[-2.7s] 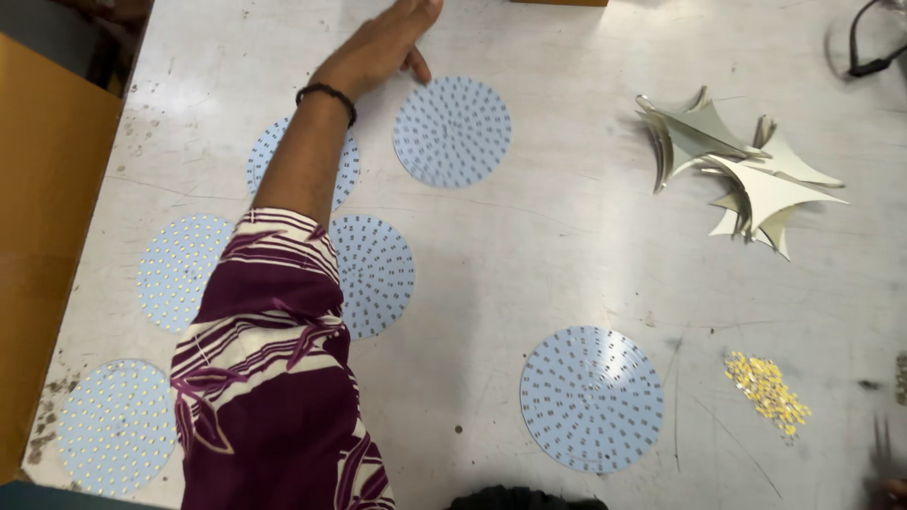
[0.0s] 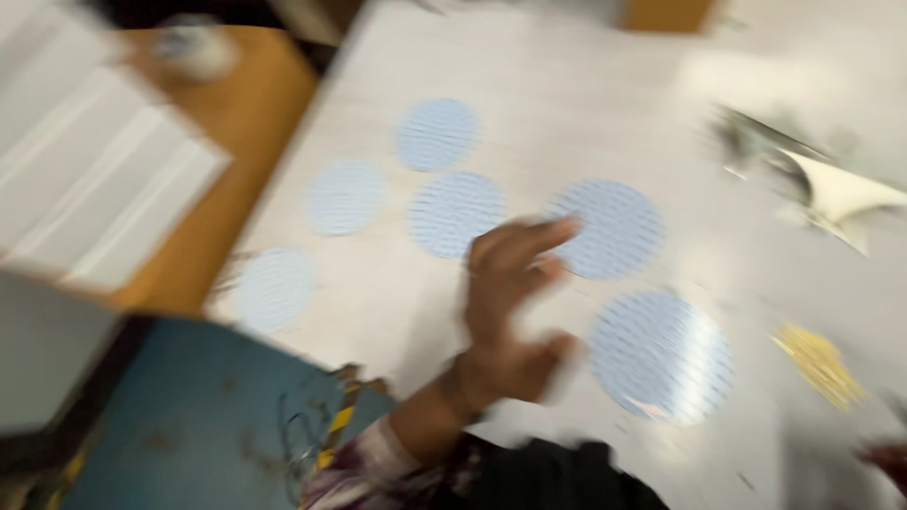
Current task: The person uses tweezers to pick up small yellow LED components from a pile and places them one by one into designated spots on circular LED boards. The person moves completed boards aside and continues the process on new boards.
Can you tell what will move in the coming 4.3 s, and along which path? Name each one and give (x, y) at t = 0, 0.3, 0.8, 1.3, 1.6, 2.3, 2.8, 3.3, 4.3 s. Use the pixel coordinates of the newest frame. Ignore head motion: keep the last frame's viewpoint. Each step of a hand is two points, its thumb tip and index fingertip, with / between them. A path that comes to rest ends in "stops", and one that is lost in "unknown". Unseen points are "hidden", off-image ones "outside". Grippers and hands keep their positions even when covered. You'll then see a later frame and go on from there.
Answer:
yellow LED chip: hidden hidden hidden hidden hidden hidden outside outside (718, 491)
left hand: (576, 345)/(567, 285) (562, 335)/(565, 314) (665, 337)/(651, 316) (791, 377)/(784, 338) (817, 404)/(817, 379) (736, 397)/(733, 360) (729, 404)/(722, 362) (731, 399)/(728, 363) (741, 417)/(737, 372)
right hand: (883, 439)/(873, 412) outside outside outside outside outside outside outside outside

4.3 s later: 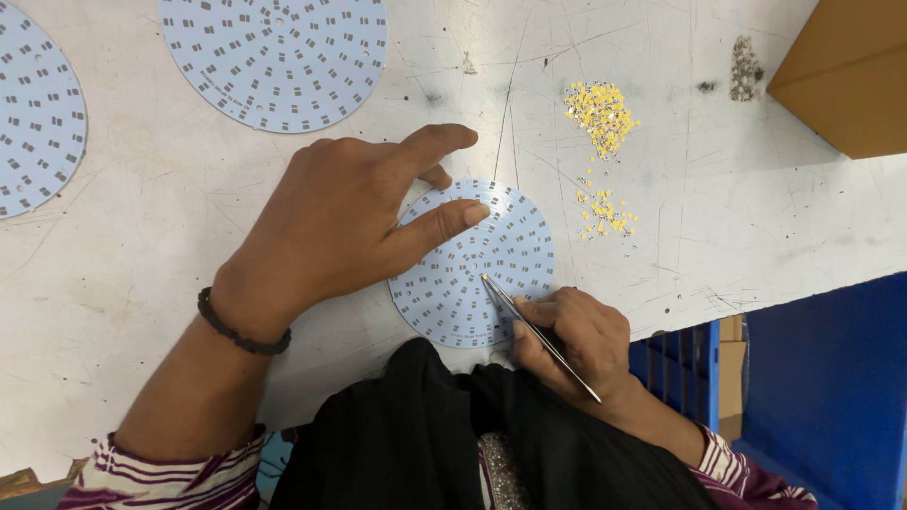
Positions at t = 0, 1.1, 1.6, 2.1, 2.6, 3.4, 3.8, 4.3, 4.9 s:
metal tweezers: (541, 340) (630, 298) (541, 314) (527, 311) (635, 273) (584, 315) (574, 307) (648, 275) (643, 269)
left hand: (482, 214)/(468, 139) (460, 198)/(454, 140) (468, 195)/(461, 141) (469, 191)/(459, 134) (455, 190)/(449, 132) (468, 187)/(460, 130) (472, 190)/(462, 134) (455, 191)/(450, 133) (455, 192)/(450, 135)
right hand: (515, 320)/(528, 309) (604, 276)/(624, 271) (511, 305)/(526, 288) (500, 295)/(511, 279) (611, 252)/(624, 240) (553, 306)/(556, 288) (543, 310)/(541, 285) (621, 254)/(630, 244) (616, 251)/(626, 238)

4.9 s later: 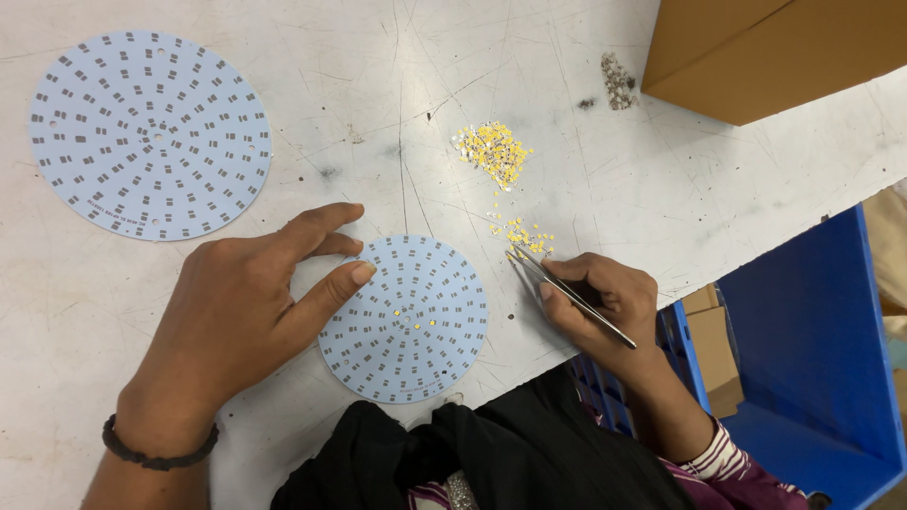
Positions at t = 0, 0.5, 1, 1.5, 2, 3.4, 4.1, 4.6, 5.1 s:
metal tweezers: (574, 296) (579, 301) (601, 261) (467, 341) (441, 350) (549, 279) (460, 328) (456, 329) (447, 351)
yellow LED chip: (510, 252) (514, 251) (579, 244) (397, 301) (384, 293) stops
yellow LED chip: hidden hidden hidden hidden hidden (496, 221) (374, 312) stops
right hand: (545, 283)/(552, 269) (550, 287)/(558, 278) (623, 264)/(609, 279) (440, 335)/(441, 318) (413, 336)/(420, 323) (524, 261)/(539, 255) (432, 334)/(425, 314) (433, 336)/(426, 313) (419, 336)/(430, 324)

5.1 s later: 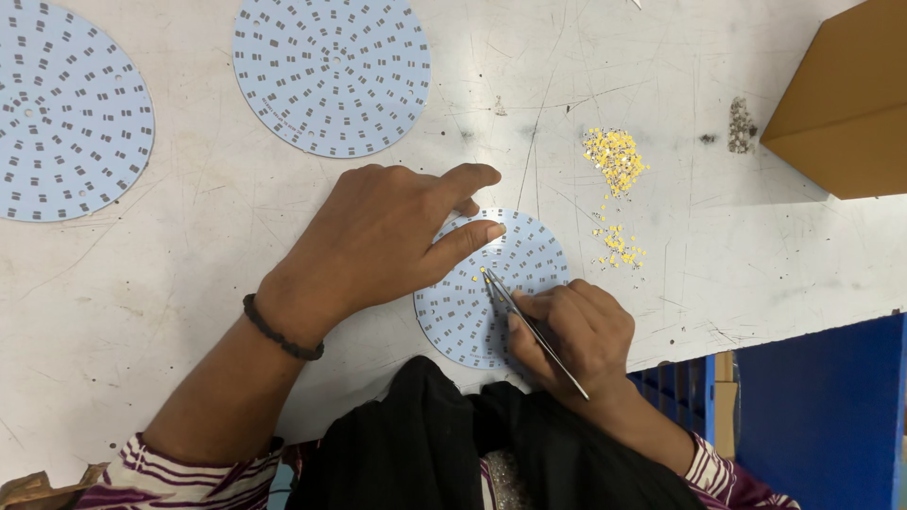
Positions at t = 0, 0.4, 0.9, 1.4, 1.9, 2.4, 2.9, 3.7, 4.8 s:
metal tweezers: (537, 334) (534, 331) (534, 331) (614, 335) (652, 344) (644, 291) (606, 335) (603, 335) (600, 306)
yellow LED chip: hidden hidden hidden hidden hidden (617, 218) (536, 284) (531, 291) (512, 291)
left hand: (494, 229)/(486, 181) (493, 227)/(487, 177) (497, 227)/(490, 181) (485, 225)/(483, 167) (471, 226)/(462, 169) (478, 224)/(478, 167) (470, 223)/(465, 166) (478, 224)/(471, 166) (465, 230)/(466, 170)
right hand: (511, 315)/(527, 305) (509, 313)/(522, 304) (508, 314)/(521, 302) (588, 315)/(607, 297) (631, 342)/(638, 323) (631, 273)/(636, 264) (586, 326)/(587, 314) (583, 335)/(590, 320) (585, 317)/(578, 297)

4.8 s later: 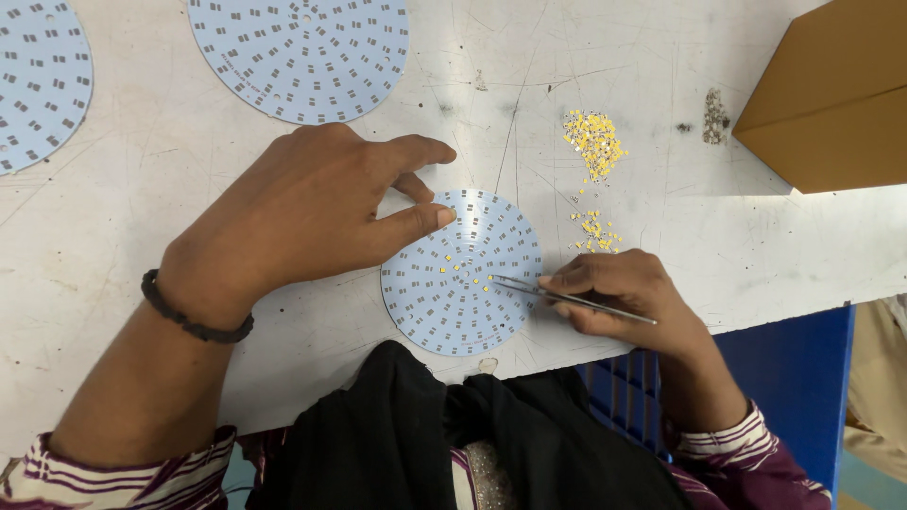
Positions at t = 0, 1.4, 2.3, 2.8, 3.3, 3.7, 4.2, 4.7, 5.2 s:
metal tweezers: (574, 300) (635, 315) (615, 298) (543, 333) (514, 323) (510, 324) (609, 306) (606, 307) (599, 306)
yellow LED chip: hidden hidden (555, 242) (483, 267) (466, 252) (462, 256) (456, 245) stops
right hand: (559, 312)/(553, 291) (615, 295)/(622, 283) (593, 295)/(602, 276) (524, 321)/(537, 313) (498, 308)/(509, 301) (492, 311)/(505, 299) (593, 295)/(602, 284) (591, 291)/(600, 285) (584, 292)/(595, 282)

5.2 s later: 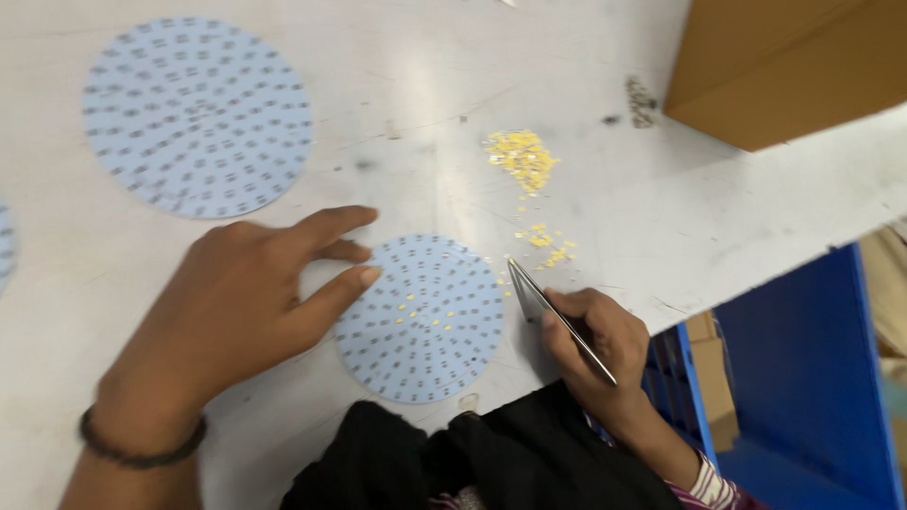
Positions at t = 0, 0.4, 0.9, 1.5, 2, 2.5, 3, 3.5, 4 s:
metal tweezers: (564, 322) (460, 355) (508, 346) (570, 323) (556, 334) (465, 342) (460, 338) (590, 322) (574, 327)
yellow LED chip: (510, 259) (397, 300) (393, 288) stops
yellow LED chip: hidden hidden hidden (503, 279) (486, 283) (382, 312) (373, 311) (384, 300) (384, 300)
left hand: (371, 276)/(371, 220) (361, 282)/(365, 230) (361, 276)/(366, 224) (368, 262)/(361, 216) (355, 267)/(360, 217) (354, 273)/(359, 222) (349, 275)/(353, 227) (358, 265)/(358, 213) (362, 267)/(359, 214)
right hand: (546, 311)/(555, 299) (444, 352)/(445, 334) (485, 341)/(489, 322) (547, 321)/(554, 306) (531, 320)/(537, 308) (444, 345)/(442, 326) (447, 343)/(445, 319) (570, 322)/(576, 308) (551, 329)/(556, 312)

